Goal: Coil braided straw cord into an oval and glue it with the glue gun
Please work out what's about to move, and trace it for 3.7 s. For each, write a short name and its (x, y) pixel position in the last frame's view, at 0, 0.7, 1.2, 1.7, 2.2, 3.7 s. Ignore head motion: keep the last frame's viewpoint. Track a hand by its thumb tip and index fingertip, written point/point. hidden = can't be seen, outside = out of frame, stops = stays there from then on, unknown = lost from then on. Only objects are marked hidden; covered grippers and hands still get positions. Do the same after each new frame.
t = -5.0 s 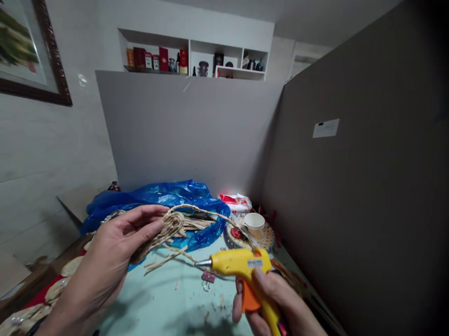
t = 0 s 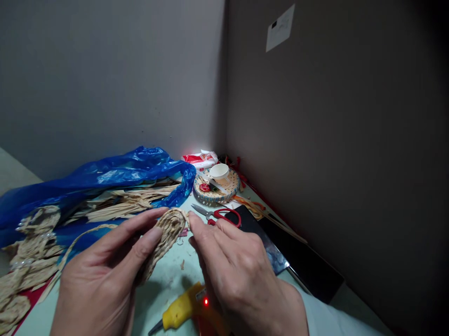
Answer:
braided straw cord coil: (163, 239) (169, 248) (176, 254) (182, 254) (189, 254) (190, 271)
left hand: (161, 226)/(149, 209) (175, 228)/(160, 210) (178, 232)/(164, 212) (180, 227)/(165, 209) (185, 233)/(180, 216) (186, 237)/(178, 219)
right hand: (212, 238)/(192, 216) (203, 244)/(185, 215) (206, 239)/(184, 219) (192, 241)/(182, 241) (194, 237)/(180, 237) (212, 228)/(209, 239)

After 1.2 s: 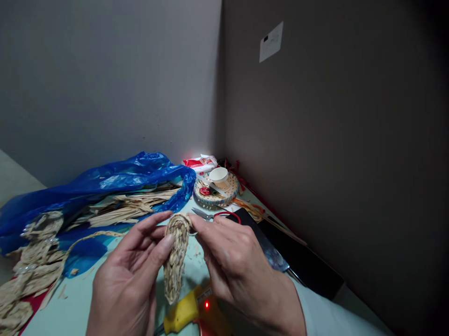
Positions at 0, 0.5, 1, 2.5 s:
braided straw cord coil: (176, 255) (183, 255) (189, 255) (190, 272)
left hand: (178, 234)/(165, 214) (181, 229)/(165, 212) (185, 235)/(180, 218) (186, 239)/(179, 221)
right hand: (205, 239)/(184, 221) (192, 242)/(183, 243) (193, 238)/(180, 238) (211, 229)/(208, 240)

